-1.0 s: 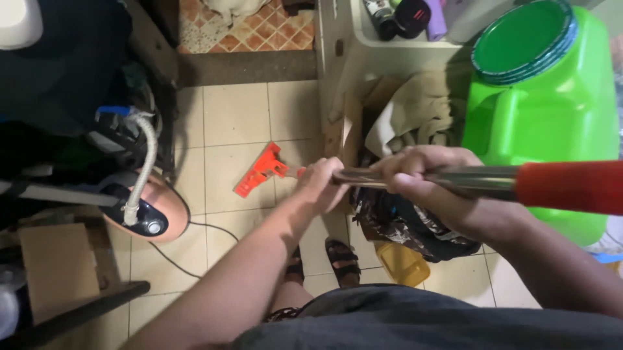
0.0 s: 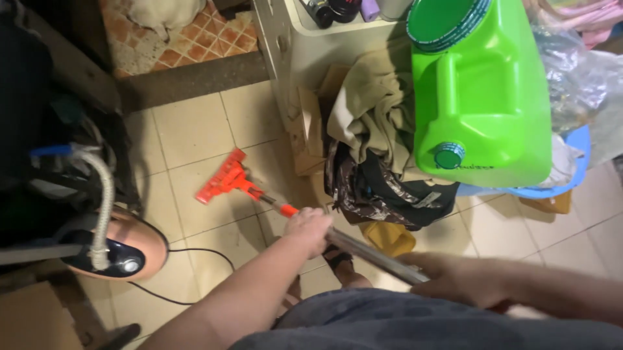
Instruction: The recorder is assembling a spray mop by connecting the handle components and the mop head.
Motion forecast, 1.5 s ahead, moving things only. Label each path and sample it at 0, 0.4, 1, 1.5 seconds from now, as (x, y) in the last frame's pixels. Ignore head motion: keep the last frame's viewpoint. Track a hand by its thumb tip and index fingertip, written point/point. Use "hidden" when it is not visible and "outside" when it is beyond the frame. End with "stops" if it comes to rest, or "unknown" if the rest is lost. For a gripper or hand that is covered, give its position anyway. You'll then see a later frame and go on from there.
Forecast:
orange mop with metal handle: (336, 236) (295, 224) (294, 223) (303, 229)
left hand: (322, 239)/(326, 229) (287, 223)/(284, 213) (282, 227)/(283, 214) (291, 239)/(290, 220)
right hand: (408, 292)/(392, 264) (340, 269)/(331, 251) (339, 269)/(327, 248) (351, 280)/(340, 258)

